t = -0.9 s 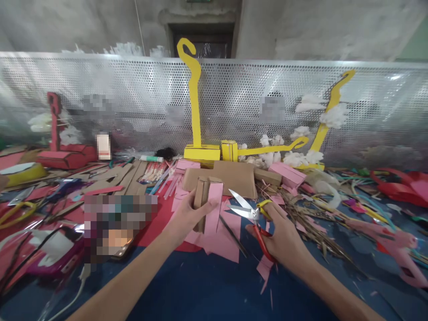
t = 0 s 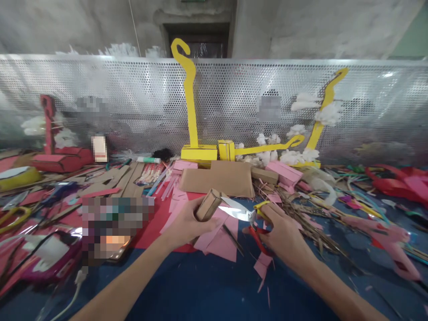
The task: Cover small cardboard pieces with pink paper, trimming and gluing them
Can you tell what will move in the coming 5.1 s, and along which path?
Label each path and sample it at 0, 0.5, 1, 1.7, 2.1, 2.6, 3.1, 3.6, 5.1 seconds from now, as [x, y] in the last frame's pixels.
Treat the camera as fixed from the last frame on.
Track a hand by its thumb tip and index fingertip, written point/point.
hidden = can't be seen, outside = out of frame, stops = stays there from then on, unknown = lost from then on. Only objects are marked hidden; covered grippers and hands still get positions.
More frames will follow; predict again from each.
pink-covered cardboard box: [208, 209] [209, 218] [202, 219] [193, 226] [199, 229] [199, 210] [198, 205] [208, 203] [224, 229]
scissors with red and yellow handles: [253, 217] [259, 209] [251, 211] [245, 214] [244, 215] [255, 201] [251, 209] [258, 213] [282, 230]
left hand: [221, 220]/[218, 209] [219, 213]/[216, 206] [202, 189]/[209, 202] [197, 187]/[211, 204] [209, 203]/[215, 214] [200, 189]/[211, 201] [194, 185]/[206, 197] [207, 199]/[200, 184] [181, 170]/[182, 176]
right hand: [256, 224]/[258, 221] [252, 216]/[263, 216] [249, 222]/[257, 220] [245, 227]/[249, 220] [245, 229]/[251, 223] [257, 215]/[260, 202] [254, 220]/[251, 208] [256, 216]/[254, 214] [248, 220]/[244, 207]

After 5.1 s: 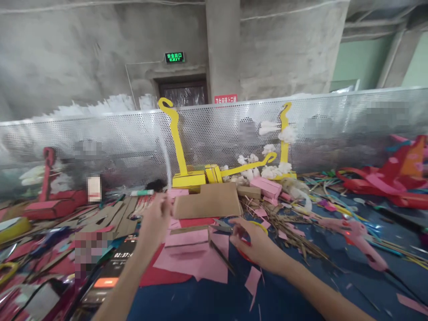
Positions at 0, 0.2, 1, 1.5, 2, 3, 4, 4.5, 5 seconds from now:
long translucent glue stick: [167, 165] [274, 219] outside outside outside outside outside outside outside
left hand: [170, 199]/[171, 204] [230, 237]/[230, 237] [197, 225]/[198, 227] stops
right hand: [232, 236]/[229, 225] [241, 218]/[229, 224] [416, 230]/[409, 243] [414, 233]/[405, 242] [412, 233]/[406, 243] [386, 216]/[411, 244] [392, 219]/[386, 230] [399, 224]/[388, 230] [387, 220]/[379, 224]

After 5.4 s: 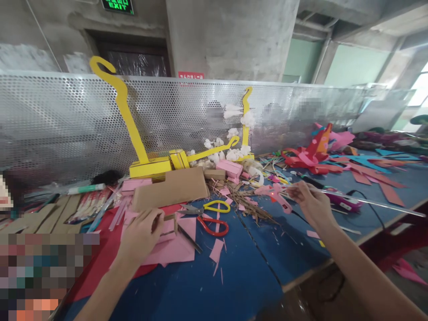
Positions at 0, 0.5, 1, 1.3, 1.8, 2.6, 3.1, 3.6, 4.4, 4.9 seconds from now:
long translucent glue stick: [356, 200] [354, 199] [357, 192] [355, 191] [346, 187] [342, 185] [345, 191] [346, 189] [344, 185] [340, 181]
left hand: [161, 216]/[162, 219] [206, 224]/[210, 230] [278, 202]/[265, 197] [285, 202]/[272, 197] [284, 204]/[275, 197] [286, 204]/[276, 201] [284, 205]/[278, 202] [288, 207]/[279, 202] [284, 207]/[278, 203] [285, 207]/[278, 202]
right hand: [301, 183]/[295, 186] [292, 187]/[288, 190] [289, 186]/[287, 191] [288, 186]/[287, 192] [286, 184]/[286, 193] [282, 185]/[283, 192] [283, 187]/[284, 194] [284, 188]/[286, 198] [281, 186]/[283, 197] [278, 186]/[282, 198]

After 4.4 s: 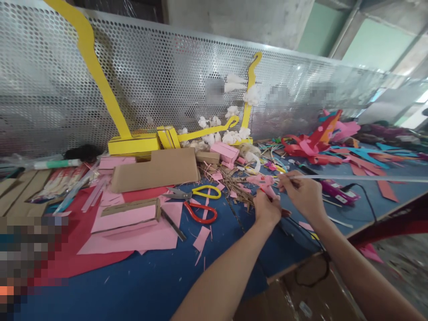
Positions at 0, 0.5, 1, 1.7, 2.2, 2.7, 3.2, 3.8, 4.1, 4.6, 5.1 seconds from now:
long translucent glue stick: [354, 178] [351, 174] [349, 169] [360, 182] [359, 184] [361, 185] [360, 175] [365, 174] [362, 174] [365, 179] [362, 183]
right hand: [280, 175]/[280, 187] [277, 174]/[278, 188] [274, 174]/[277, 188] [288, 177]/[286, 180] [288, 177]/[289, 189] [287, 175]/[287, 187] [280, 172]/[281, 183] [283, 172]/[284, 184] [280, 173]/[281, 185] [282, 173]/[283, 185] [279, 173]/[281, 182]

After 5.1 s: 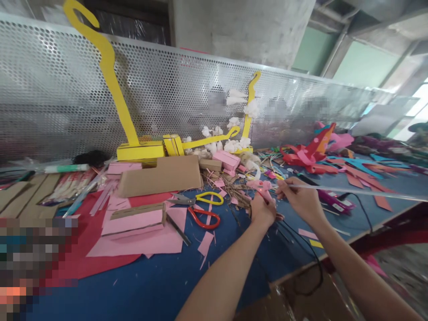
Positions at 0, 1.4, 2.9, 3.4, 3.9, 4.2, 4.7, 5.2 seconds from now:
long translucent glue stick: [353, 192] [356, 193] [347, 190] [350, 191] [343, 211] [352, 199] [359, 198] [337, 185]
pink hot glue gun: [263, 187] [264, 188] [258, 188] [259, 187] [259, 188] [260, 189] [276, 181] [265, 183]
left hand: [275, 200]/[269, 193] [276, 201]/[269, 197] [271, 200]/[265, 196] [270, 199]/[264, 194] [269, 199]/[264, 194] [271, 202]/[263, 193] [265, 205]/[270, 208] [193, 209]/[192, 218]
right hand: [278, 181]/[280, 190] [283, 182]/[284, 192] [274, 182]/[276, 190] [276, 182]/[279, 191] [273, 186]/[272, 188] [262, 196]/[263, 199] [276, 185]/[277, 194] [265, 187]/[268, 197]

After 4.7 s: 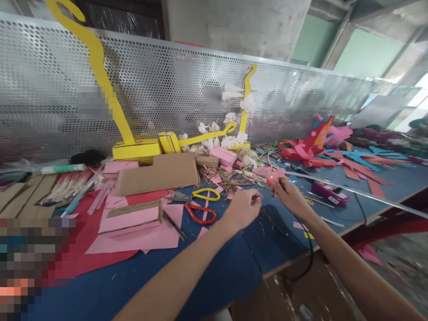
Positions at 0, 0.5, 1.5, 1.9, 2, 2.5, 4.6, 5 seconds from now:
long translucent glue stick: [353, 191] [331, 178] [332, 187] [328, 187] [329, 188] [336, 190] [326, 188] [325, 188]
pink hot glue gun: [272, 176] [261, 178] stops
small pink paper scrap: hidden [220, 189] [220, 189] [220, 189] [220, 189] [222, 185] [233, 176] [233, 176]
left hand: [260, 200]/[265, 203] [188, 205]/[187, 215] [184, 218]/[188, 220] [205, 199]/[207, 201] [215, 191]/[213, 193] [221, 192]/[219, 192] [234, 176]/[232, 176] [236, 177]/[232, 179]
right hand: [271, 180]/[273, 189] [261, 182]/[264, 192] stops

